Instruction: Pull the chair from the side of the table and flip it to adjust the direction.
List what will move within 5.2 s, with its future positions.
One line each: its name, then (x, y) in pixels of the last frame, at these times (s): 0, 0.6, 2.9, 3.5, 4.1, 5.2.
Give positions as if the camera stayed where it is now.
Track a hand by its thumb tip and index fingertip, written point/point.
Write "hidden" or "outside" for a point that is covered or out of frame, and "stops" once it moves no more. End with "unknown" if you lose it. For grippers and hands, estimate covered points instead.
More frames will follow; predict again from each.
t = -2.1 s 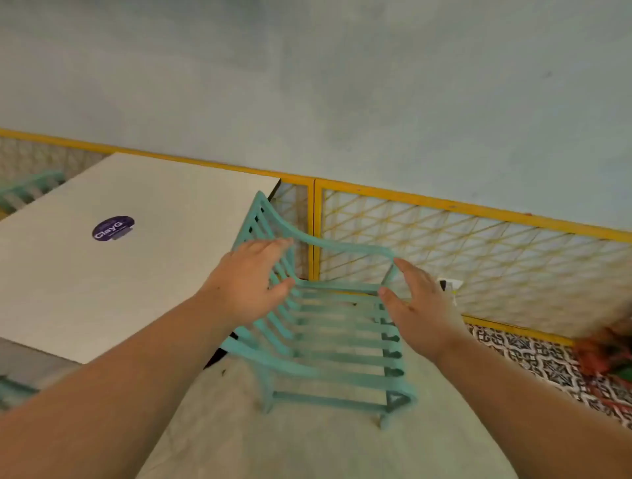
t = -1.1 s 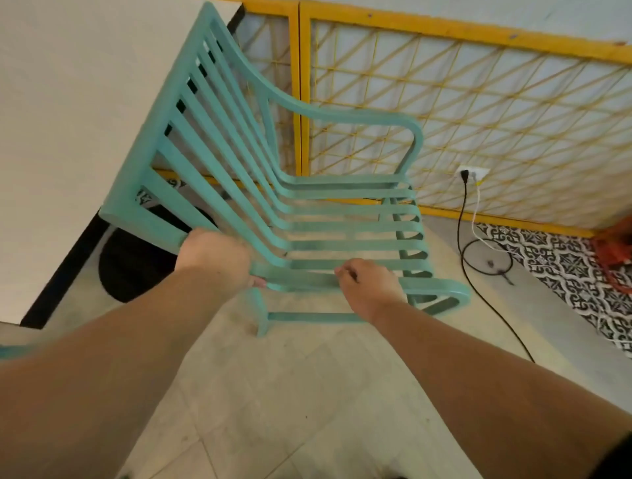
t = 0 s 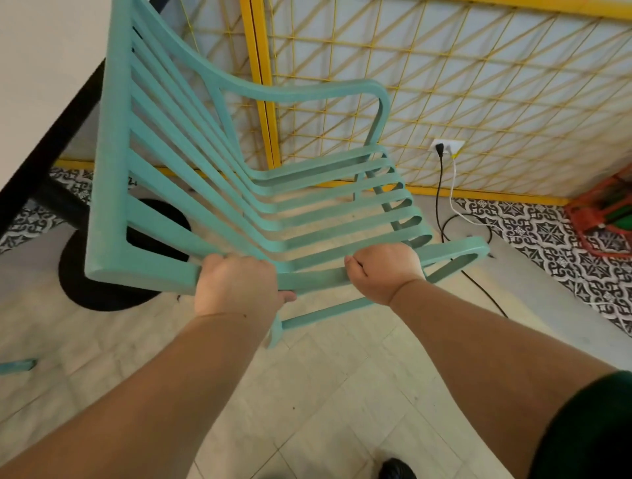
teal slatted armchair: (272, 202) (284, 201) (279, 214) (269, 268) (274, 265) (207, 255)
left hand: (296, 279)/(258, 280) (320, 290)/(288, 281) (166, 128)/(131, 106) (173, 211)/(100, 179) (208, 200)/(205, 187) (190, 212)/(136, 217)
right hand: (349, 252)/(370, 276) (371, 251)/(393, 273) (262, 294)/(278, 322) (343, 356)/(322, 391) (290, 322)/(274, 337) (193, 344)/(222, 372)

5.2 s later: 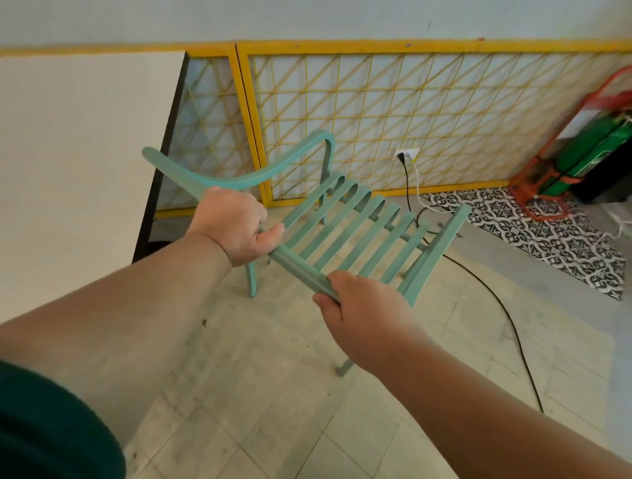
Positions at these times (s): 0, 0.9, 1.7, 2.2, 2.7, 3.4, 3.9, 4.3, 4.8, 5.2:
teal slatted armchair: (326, 237) (350, 260) (309, 243) (320, 238) (333, 233) (336, 223) (327, 232) (340, 238) (386, 243) (402, 241)
left hand: (282, 226)/(245, 237) (331, 260)/(294, 285) (255, 238)/(218, 248) (247, 225)/(225, 240) (291, 234)/(276, 256) (314, 234)/(298, 262) (298, 251)/(260, 282) (339, 271)/(279, 294) (414, 292)/(363, 326) (435, 281)/(391, 321)
right hand: (317, 288)/(331, 303) (395, 318)/(415, 325) (352, 253)/(365, 278) (320, 248)/(343, 287) (379, 237)/(401, 271) (346, 237)/(364, 259) (353, 238)/(365, 265) (377, 239)/(395, 261) (435, 240)/(451, 259) (449, 235)/(448, 234)

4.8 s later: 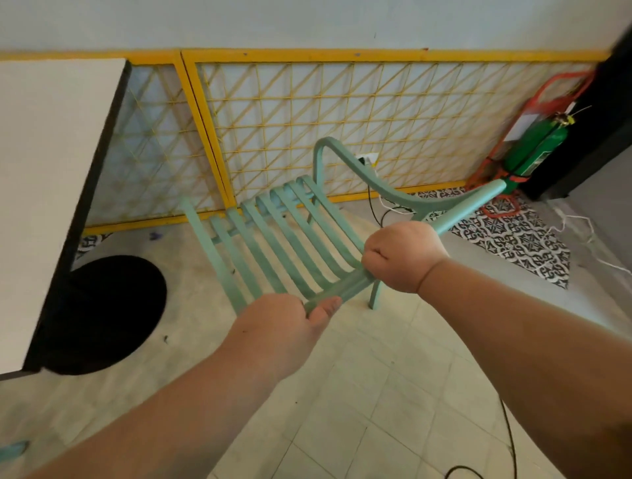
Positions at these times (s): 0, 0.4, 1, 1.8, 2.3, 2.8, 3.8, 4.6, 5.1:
teal slatted armchair: (316, 252) (331, 249) (325, 252) (326, 250) (334, 258) (345, 256) (334, 258) (320, 252) (319, 240)
left hand: (339, 299)/(292, 337) (359, 287)/(321, 329) (315, 296)/(329, 304) (303, 315)/(300, 327) (329, 316)/(324, 335) (367, 340)/(368, 342) (289, 294)/(272, 309) (292, 294)/(288, 317) (304, 288)/(302, 313)
right hand: (364, 246)/(383, 263) (378, 240)/(381, 239) (373, 249)/(393, 222) (376, 240)/(381, 223) (401, 238)/(402, 219) (421, 228)/(411, 211) (434, 280)/(461, 235) (432, 242)/(435, 211) (435, 211)/(433, 175)

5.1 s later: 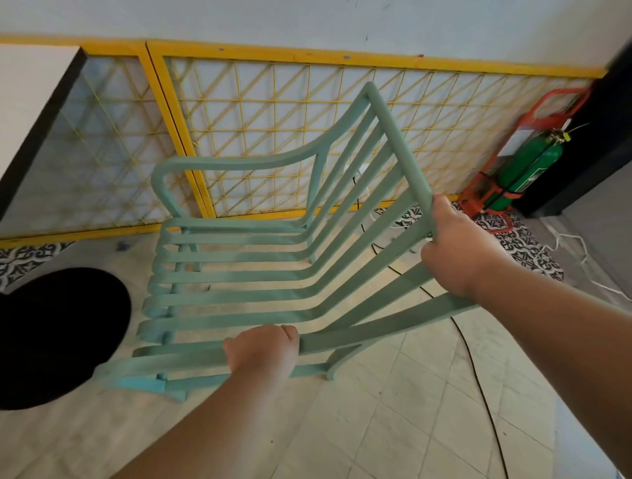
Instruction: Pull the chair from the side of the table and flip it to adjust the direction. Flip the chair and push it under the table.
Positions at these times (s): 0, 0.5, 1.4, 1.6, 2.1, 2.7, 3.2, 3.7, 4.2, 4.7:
teal slatted armchair: (296, 267) (294, 263) (291, 242) (291, 238) (294, 230) (282, 224) stops
left hand: (276, 325)/(273, 356) (249, 328)/(216, 358) (258, 309)/(226, 340) (260, 304)/(228, 338) (261, 286)/(232, 320) (147, 287)/(141, 251) unknown
right hand: (434, 242)/(431, 197) (413, 239)/(427, 190) (411, 298)/(416, 264) (411, 289)/(418, 259) (408, 269)/(415, 243) (383, 234)/(389, 206) unknown

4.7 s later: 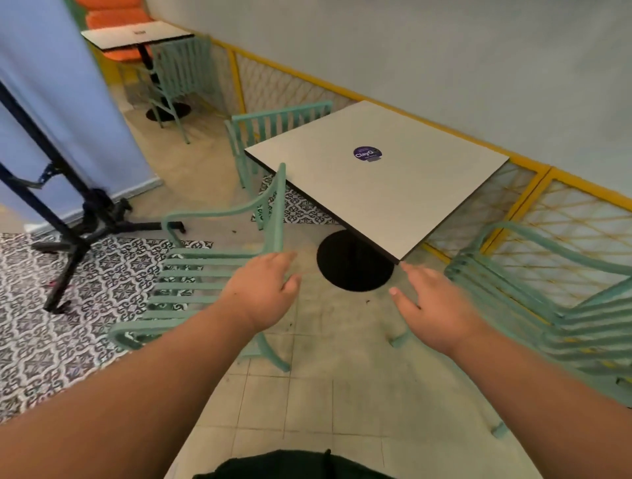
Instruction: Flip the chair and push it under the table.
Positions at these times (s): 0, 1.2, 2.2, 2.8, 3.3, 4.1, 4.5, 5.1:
teal slatted armchair: (217, 277) (217, 277) (214, 274) (209, 278) (207, 272) (220, 266) (213, 263) (202, 272)
left hand: (297, 272)/(293, 251) (198, 295)/(202, 285) (196, 309)/(185, 325) (181, 305)/(170, 316) (171, 293)/(161, 303) (188, 300)/(178, 311) (188, 300)/(180, 311) (176, 299)/(169, 308)
right hand: (393, 286)/(404, 259) (234, 288)/(254, 281) (238, 292)/(253, 310) (213, 303)/(224, 317) (193, 302)/(208, 317) (193, 275)/(207, 277) (254, 252)/(259, 244) (237, 269)/(235, 274)

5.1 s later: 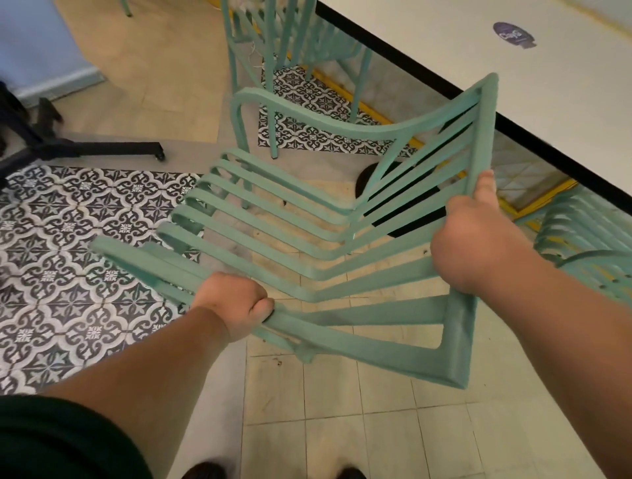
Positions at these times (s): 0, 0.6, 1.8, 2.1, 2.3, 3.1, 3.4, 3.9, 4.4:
teal slatted armchair: (326, 242) (317, 250) (322, 241) (326, 240) (326, 241) (317, 253) (307, 254) (307, 251) (328, 232)
left hand: (273, 293)/(251, 305) (230, 281)/(213, 284) (224, 287)/(173, 256) (224, 281)/(171, 251) (220, 278)/(170, 248) (213, 251)/(177, 216) (208, 237)/(177, 204) (235, 232)/(194, 207) (389, 288)/(352, 293)
right hand: (461, 245)/(453, 254) (407, 269)/(407, 288) (400, 181)/(428, 170) (429, 152)/(466, 182) (427, 160)/(465, 182) (449, 202)/(469, 224) (433, 211)/(461, 240) (427, 217)/(459, 252) (437, 215)/(455, 249)

